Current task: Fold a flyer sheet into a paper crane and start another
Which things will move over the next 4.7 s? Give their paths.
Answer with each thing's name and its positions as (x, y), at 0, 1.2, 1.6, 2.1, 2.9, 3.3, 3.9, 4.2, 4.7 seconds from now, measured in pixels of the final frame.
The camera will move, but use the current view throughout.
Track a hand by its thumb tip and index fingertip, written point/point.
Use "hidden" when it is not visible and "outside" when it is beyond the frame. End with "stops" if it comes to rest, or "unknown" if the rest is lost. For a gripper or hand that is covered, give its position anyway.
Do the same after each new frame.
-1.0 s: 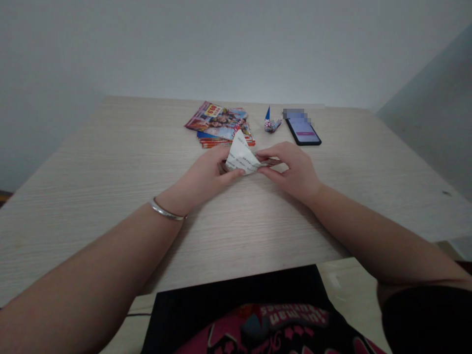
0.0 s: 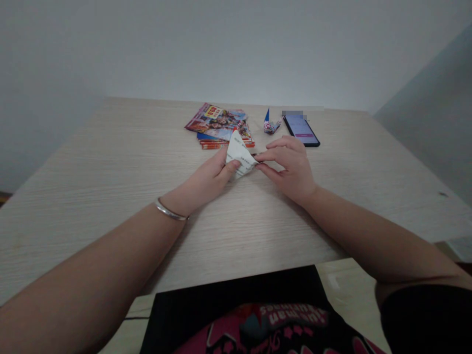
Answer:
white and red folded flyer sheet: (240, 155) (247, 158) (250, 162) (251, 149) (246, 157) (246, 159) (247, 162) (245, 163) (247, 167)
left hand: (242, 161)/(244, 148) (243, 171)/(241, 156) (243, 176)/(247, 156) (234, 161)/(227, 142) (235, 162)/(240, 159) (236, 159)/(235, 165) (242, 159)/(238, 165) stops
right hand: (255, 164)/(252, 160) (263, 167)/(260, 168) (252, 169)/(259, 171) (259, 157)/(269, 161) (257, 166)/(263, 154) (251, 170)/(256, 163) (247, 172)/(259, 165) (246, 168)/(256, 166) (247, 170)/(253, 162)

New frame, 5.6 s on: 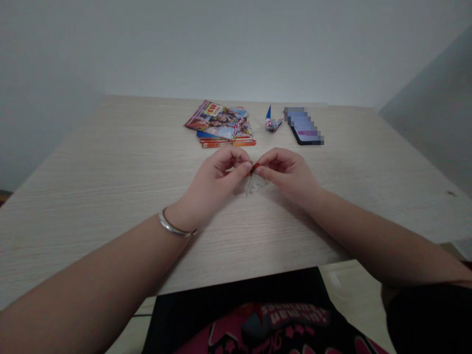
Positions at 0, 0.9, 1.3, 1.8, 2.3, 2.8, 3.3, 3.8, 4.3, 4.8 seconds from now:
white and red folded flyer sheet: (252, 177) (251, 169) (251, 158) (249, 157) (251, 157) (252, 158) (253, 159) (254, 170) (249, 182) (253, 190)
left hand: (255, 164)/(246, 167) (250, 167)/(245, 157) (251, 170)/(247, 159) (253, 173)/(250, 160) (253, 172)/(249, 160) (254, 176)/(251, 158) (254, 178)/(251, 159) (255, 170)/(251, 171) (248, 169)/(245, 171) (251, 170)/(247, 176)
right hand: (250, 170)/(257, 169) (249, 174)/(254, 167) (251, 171)/(254, 161) (250, 169)/(256, 164) (250, 174)/(252, 164) (246, 179)/(247, 161) (249, 178)/(251, 163) (248, 169)/(255, 169) (244, 184)/(253, 177) (246, 177)/(253, 171)

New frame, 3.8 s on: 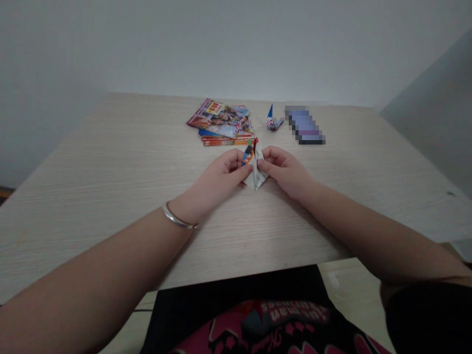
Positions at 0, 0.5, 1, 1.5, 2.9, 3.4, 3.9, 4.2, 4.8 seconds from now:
white and red folded flyer sheet: (254, 167) (249, 179) (254, 187) (256, 192) (262, 172) (261, 170) (262, 170) stops
left hand: (255, 167)/(252, 167) (249, 166)/(246, 168) (252, 167)/(248, 173) (253, 172)/(250, 175) (254, 192)/(263, 183) (255, 209)/(262, 180) (258, 203)/(265, 186) stops
right hand: (249, 165)/(256, 166) (245, 180)/(254, 174) (247, 173)/(253, 168) (247, 173)/(256, 172) (260, 166)/(263, 165) (263, 178)/(261, 166) (267, 174)/(265, 163) (270, 161)/(269, 157) (263, 153)/(268, 149)

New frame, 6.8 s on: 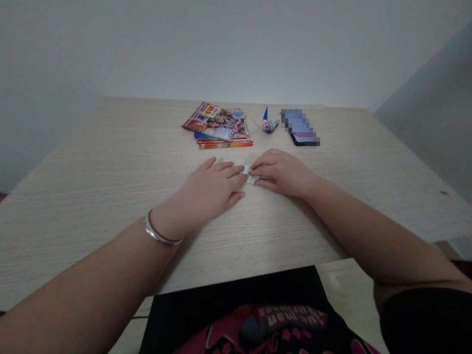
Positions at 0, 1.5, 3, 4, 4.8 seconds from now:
left hand: (242, 192)/(246, 178) (241, 188)/(236, 184) (239, 182)/(237, 186) (235, 181)/(234, 184) (235, 181)/(233, 184)
right hand: (254, 183)/(248, 178) (257, 184)/(251, 185) (251, 183)/(248, 183) (271, 181)/(268, 180) (257, 178)/(256, 177)

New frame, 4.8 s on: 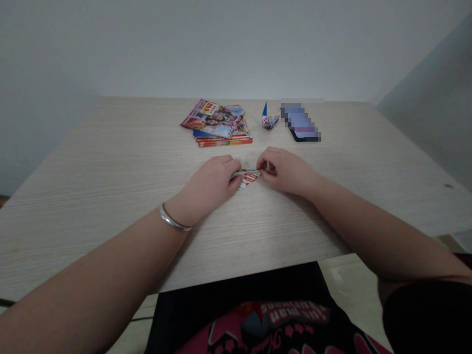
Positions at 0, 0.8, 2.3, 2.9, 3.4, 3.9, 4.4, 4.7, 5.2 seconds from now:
white and red folded flyer sheet: (249, 176) (238, 162) (246, 171) (245, 172) (247, 162) (247, 165) (248, 168) stops
left hand: (238, 176)/(237, 180) (241, 173)/(242, 159) (239, 146)/(249, 156) (240, 148)/(251, 160) (251, 173)/(243, 143) (248, 172)/(241, 175) (249, 172)/(239, 178) (246, 175)/(237, 180) (246, 174)/(244, 167)
right hand: (261, 173)/(259, 172) (247, 180)/(244, 171) (251, 172)/(256, 155) (247, 187)/(253, 174) (256, 172)/(262, 157) (251, 173)/(252, 173) (252, 168)/(253, 173) (257, 170)/(258, 171) (257, 170)/(258, 171)

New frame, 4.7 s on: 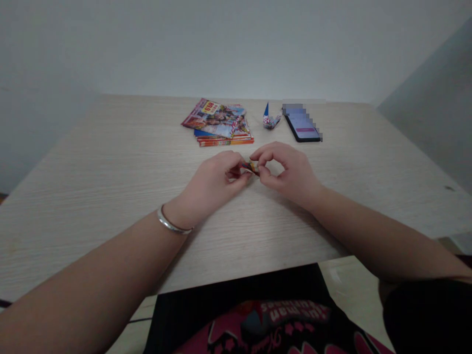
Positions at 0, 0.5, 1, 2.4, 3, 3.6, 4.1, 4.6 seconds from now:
white and red folded flyer sheet: (252, 169) (250, 171) (250, 177) (253, 183) (255, 183) (254, 180) (253, 185) (259, 186)
left hand: (248, 176)/(238, 180) (248, 175)/(245, 167) (251, 169)/(248, 162) (252, 170)/(255, 168) (250, 169)/(249, 169) (246, 169)/(248, 167) (248, 169)/(249, 169) (251, 169)/(254, 169)

